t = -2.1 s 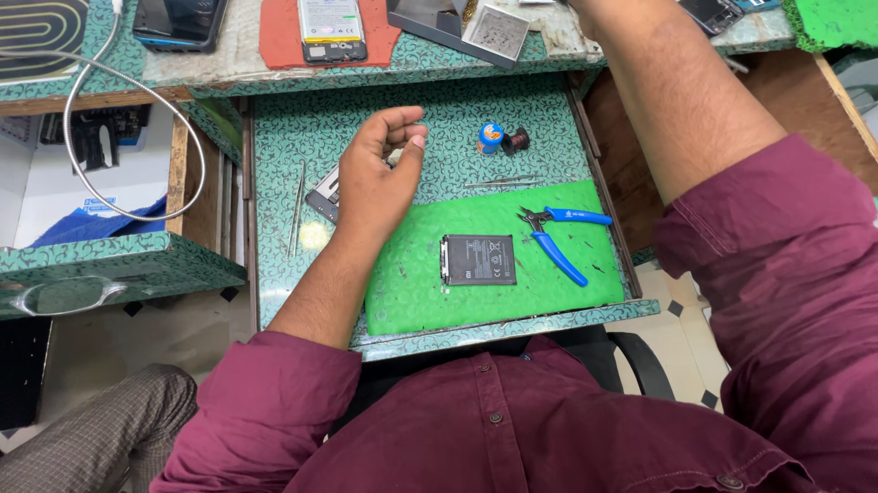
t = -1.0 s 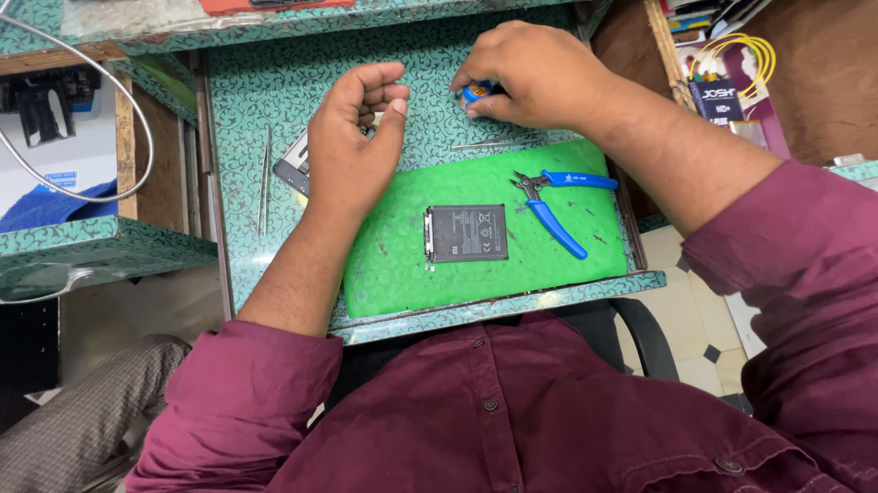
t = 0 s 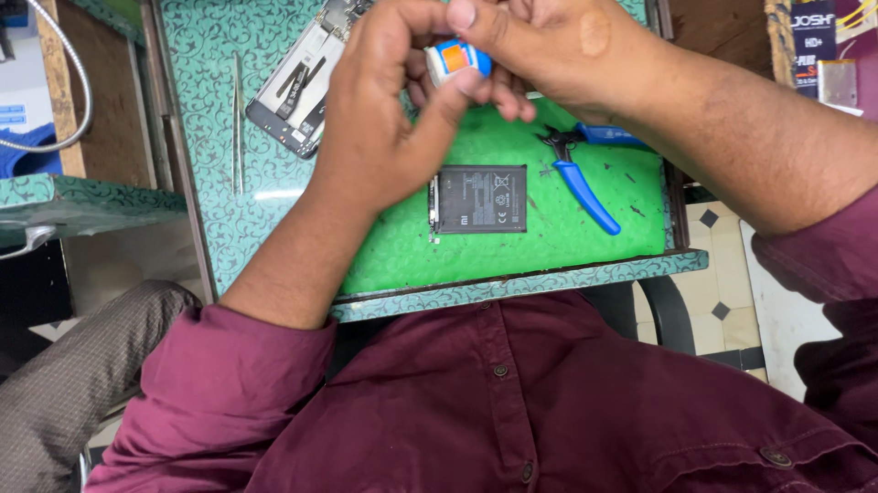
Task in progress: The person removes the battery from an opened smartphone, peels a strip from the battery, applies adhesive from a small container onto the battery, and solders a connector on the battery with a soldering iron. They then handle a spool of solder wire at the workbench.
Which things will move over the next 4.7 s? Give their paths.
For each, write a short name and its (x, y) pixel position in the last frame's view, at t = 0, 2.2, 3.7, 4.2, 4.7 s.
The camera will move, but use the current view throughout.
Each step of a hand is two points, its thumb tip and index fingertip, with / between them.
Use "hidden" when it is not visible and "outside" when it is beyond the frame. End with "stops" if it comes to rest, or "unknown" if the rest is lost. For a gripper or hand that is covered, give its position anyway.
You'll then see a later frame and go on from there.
small paste jar with orange and blue label: (450, 62) (444, 22) (427, 22) (422, 23) (419, 23)
round blue jar lid: (479, 58) (467, 19) (444, 72) stops
metal tweezers: (522, 74) (522, 74) (515, 74) (510, 47) (503, 6)
left hand: (471, 64)/(447, 28) outside/(459, 27) outside/(439, 8) outside/(450, 8) outside/(437, 9)
right hand: (453, 17)/(464, 67) (490, 36)/(487, 3) (532, 78)/(531, 50) unknown

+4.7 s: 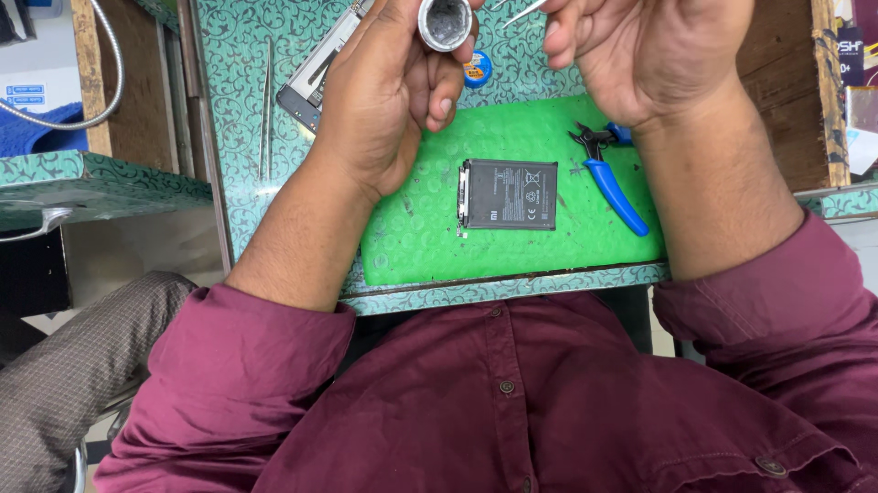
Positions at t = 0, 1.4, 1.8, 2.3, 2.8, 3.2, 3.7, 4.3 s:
metal tweezers: (530, 10) (538, 49) (539, 41) outside (538, 51) (537, 56) (528, 53) (535, 39)
left hand: outside/(459, 12) outside/(442, 17) outside/(450, 3) outside/(451, 5) outside outside outside/(455, 5) outside/(454, 12)
right hand: outside (514, 55)/(503, 35) (516, 50)/(506, 31) outside (518, 45)/(506, 28) (515, 55)/(499, 41) (500, 51)/(491, 39) (500, 50)/(495, 35)

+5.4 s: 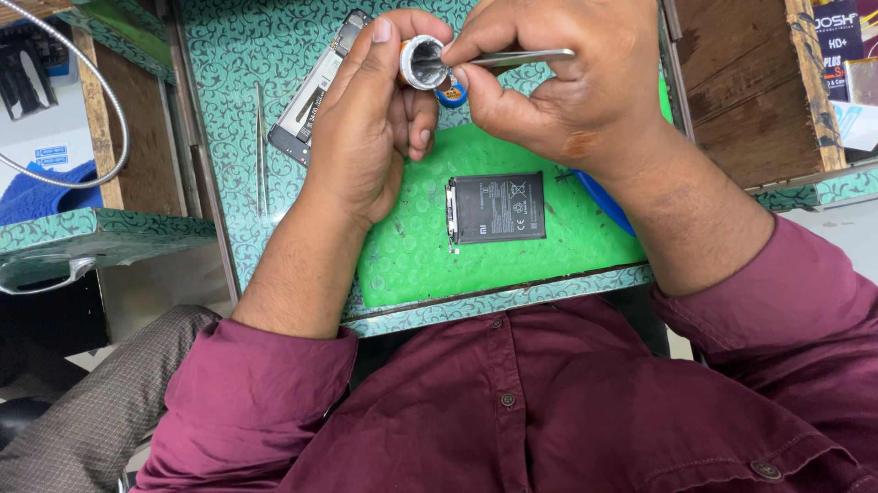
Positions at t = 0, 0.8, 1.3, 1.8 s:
small paste jar with orange and blue label: (424, 63) (430, 48) (465, 32) (484, 57)
metal tweezers: (508, 58) (502, 8) (537, 4) (575, 137)
left hand: (377, 21)/(437, 33) (385, 10)/(443, 24) (454, 20)/(452, 6) (512, 60)/(484, 31)
right hand: (484, 70)/(471, 60) outside outside (556, 156)/(549, 135)

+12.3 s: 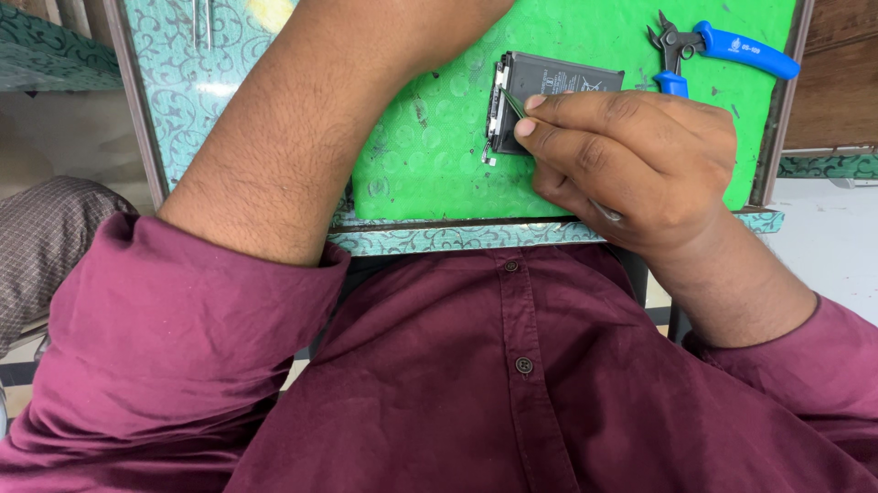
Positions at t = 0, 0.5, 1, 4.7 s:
right hand: (535, 130)/(530, 133) (538, 124)/(532, 129) (540, 125)/(535, 127) outside

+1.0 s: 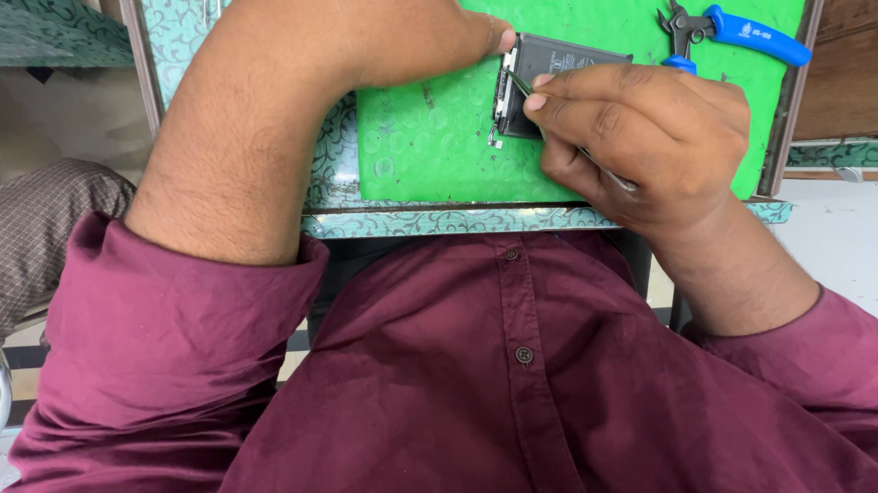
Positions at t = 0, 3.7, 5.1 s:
metal tweezers: (530, 96) hidden outside
left hand: (502, 35)/(460, 19) outside outside
right hand: (548, 109)/(543, 109) outside outside

